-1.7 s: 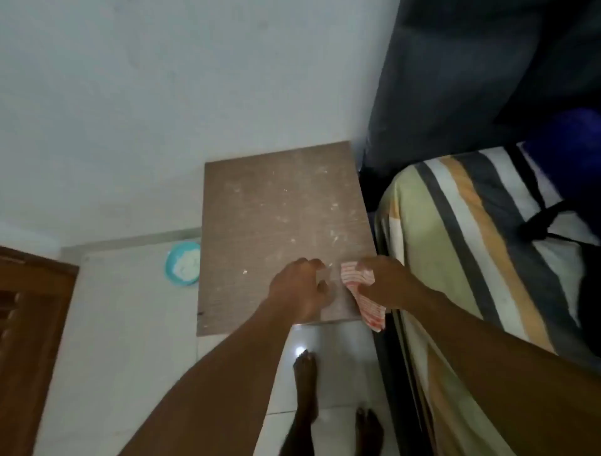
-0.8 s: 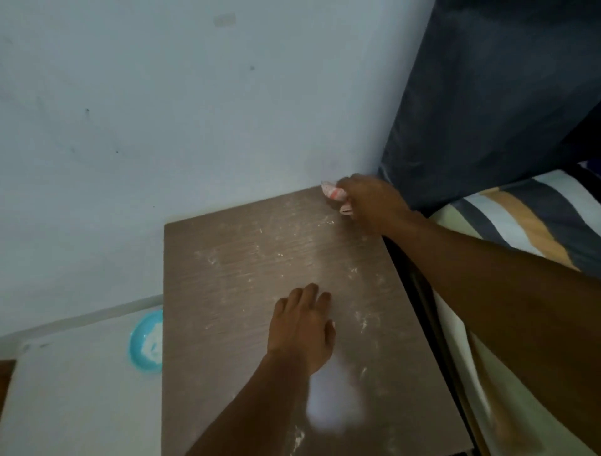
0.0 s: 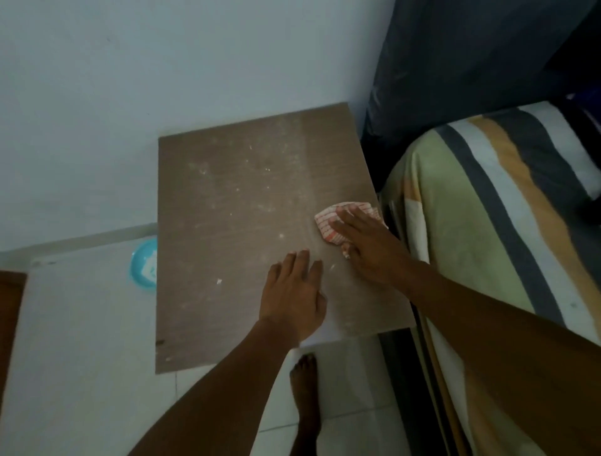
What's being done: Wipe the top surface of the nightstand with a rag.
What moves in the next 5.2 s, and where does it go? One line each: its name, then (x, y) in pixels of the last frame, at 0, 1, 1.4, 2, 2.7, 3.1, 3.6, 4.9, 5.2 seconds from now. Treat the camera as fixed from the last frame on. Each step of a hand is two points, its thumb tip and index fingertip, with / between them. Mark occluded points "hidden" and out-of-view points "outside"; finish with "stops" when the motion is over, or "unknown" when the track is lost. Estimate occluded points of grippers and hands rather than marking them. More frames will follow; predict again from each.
red and white checked rag: (340, 220) (324, 172) (287, 114) (306, 209) (326, 355) (287, 130) (310, 135) (270, 128) (262, 126)
left hand: (322, 290)/(317, 260) (306, 244)/(306, 224) (269, 198)/(272, 184) (283, 277)/(283, 256) (273, 328)/(271, 304) (254, 202)/(256, 182) (275, 191)/(277, 175) (232, 199)/(235, 183) (232, 182)/(234, 165)
right hand: (349, 244)/(335, 223) (339, 178)/(326, 169) (298, 124)/(289, 108) (320, 226)/(302, 208) (335, 349)/(313, 344) (298, 139)/(286, 125) (308, 157)/(311, 151) (273, 134)/(275, 126) (270, 137)/(265, 118)

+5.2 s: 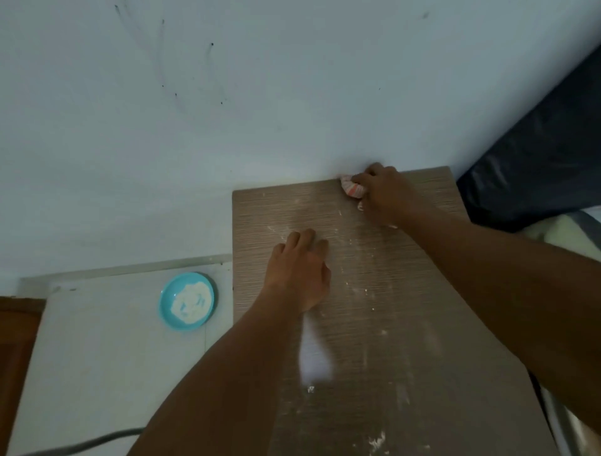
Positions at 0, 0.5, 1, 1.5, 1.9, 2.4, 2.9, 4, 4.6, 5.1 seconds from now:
red and white checked rag: (354, 189) (375, 279) outside (336, 203) (323, 195) (333, 320) outside (291, 240) outside (260, 258)
left hand: (327, 262)/(325, 237) (322, 343)/(319, 310) outside (293, 322)/(295, 289) (294, 289)/(294, 256) (285, 404)/(283, 359) outside (257, 326)/(258, 291) outside (221, 347)/(224, 314)
right hand: (363, 204)/(356, 180) (380, 310)/(364, 280) outside (349, 226)/(340, 200) (323, 210)/(322, 194) (338, 350)/(331, 321) outside (291, 273)/(282, 246) outside (272, 271)/(261, 249)

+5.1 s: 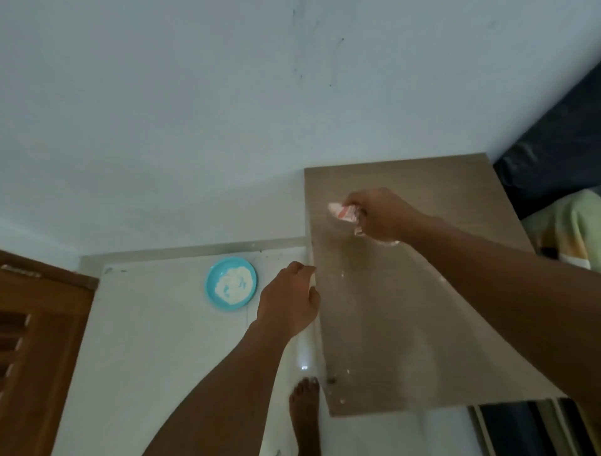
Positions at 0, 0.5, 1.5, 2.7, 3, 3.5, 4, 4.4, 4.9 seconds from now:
red and white checked rag: (347, 213) (324, 189) (355, 372) (329, 282) (358, 411) (393, 388) (391, 391) outside (388, 438)
left hand: (317, 282)/(315, 260) (298, 241)/(299, 226) (305, 400)/(299, 381) (293, 310)/(294, 298) (319, 426)/(319, 401) (347, 437)/(348, 402) (349, 406)/(349, 387) (336, 432)/(345, 397) (334, 437)/(345, 401)
right hand: (359, 223)/(346, 207) (329, 207)/(319, 190) (375, 376)/(349, 359) (335, 308)/(319, 288) (380, 450)/(349, 426) (414, 420)/(393, 392) (409, 432)/(383, 398) outside outside/(392, 432)

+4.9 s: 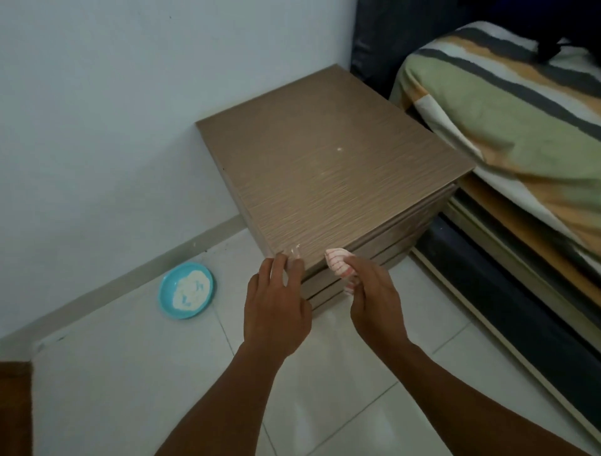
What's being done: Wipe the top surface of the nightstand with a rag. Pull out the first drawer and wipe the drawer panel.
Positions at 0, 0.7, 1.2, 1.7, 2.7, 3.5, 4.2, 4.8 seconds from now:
red and white checked rag: (341, 264) (289, 234) (288, 261) (295, 278) (316, 275) (332, 265) (334, 269) (340, 276)
left hand: (303, 299)/(298, 264) (296, 297)/(290, 263) (295, 303)/(289, 270) (294, 314)/(290, 283) (294, 310)/(293, 280) (300, 315)/(296, 281) (322, 309)/(301, 268) (341, 316)/(302, 268)
right hand: (350, 280)/(344, 263) (297, 233)/(287, 223) (293, 261)/(287, 258) (313, 281)/(295, 276) (315, 289)/(317, 267) (338, 280)/(334, 261) (340, 287)/(336, 266) (346, 294)/(341, 273)

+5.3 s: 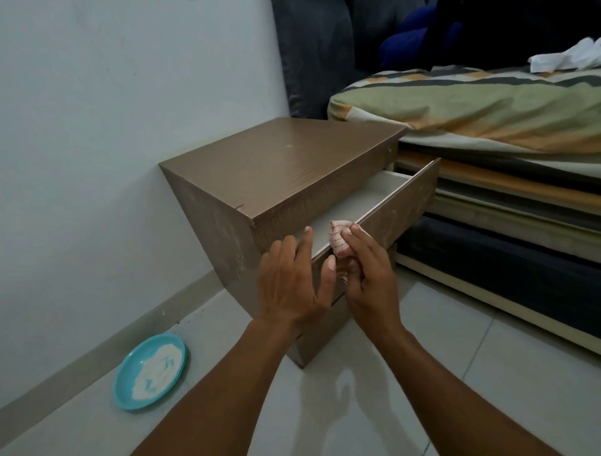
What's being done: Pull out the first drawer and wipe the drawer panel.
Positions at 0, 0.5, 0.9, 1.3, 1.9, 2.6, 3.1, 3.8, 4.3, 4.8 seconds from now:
red and white checked rag: (343, 240) (377, 248) (372, 241) (381, 239) (400, 218) (417, 205) (412, 196) (426, 175) (426, 178) (426, 198)
brown wooden top drawer: (386, 230) (373, 241) (373, 232) (373, 228) (366, 230) (377, 224) (376, 221) (370, 222) (377, 224) (373, 227)
left hand: (328, 253)/(307, 231) (350, 251)/(339, 224) (371, 225)/(361, 210) (396, 205)/(381, 191) (421, 186)/(401, 176) (418, 187)/(400, 175) (426, 170)/(417, 170) (426, 172)/(405, 173) (430, 168)/(427, 175) (378, 160)/(372, 172)
right hand: (350, 260)/(347, 231) (379, 253)/(393, 234) (361, 250)/(380, 226) (363, 248)/(379, 223) (384, 222)/(399, 200) (421, 204)/(416, 199) (401, 201)/(417, 183) (419, 177)/(430, 161) (420, 183)/(429, 168) (425, 210)/(433, 194)

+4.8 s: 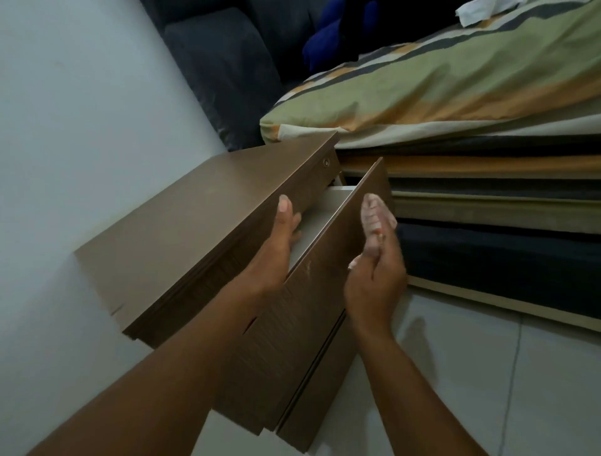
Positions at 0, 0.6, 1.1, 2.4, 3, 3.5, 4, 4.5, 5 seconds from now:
red and white checked rag: (375, 223) (328, 259) (332, 301) (378, 259) (380, 231) (389, 204) (381, 176) (363, 264) (349, 325)
brown wooden top drawer: (315, 280) (301, 284) (302, 289) (309, 285) (308, 286) (312, 284) (313, 283) (311, 281) (286, 273)
left hand: (287, 196)/(300, 204) (278, 264)/(300, 254) (300, 264)/(302, 238) (338, 250)/(327, 213) (351, 246)/(336, 204) (352, 247)/(336, 203) (351, 250)/(334, 203) (336, 315)/(348, 258) (286, 367)/(291, 317)
right hand: (376, 241)/(383, 214) (316, 274)/(328, 239) (330, 322)/(340, 291) (388, 249)/(388, 236) (381, 234)/(387, 215) (384, 216)/(388, 196) (374, 190)/(381, 165) (368, 270)/(368, 254) (356, 332)/(356, 310)

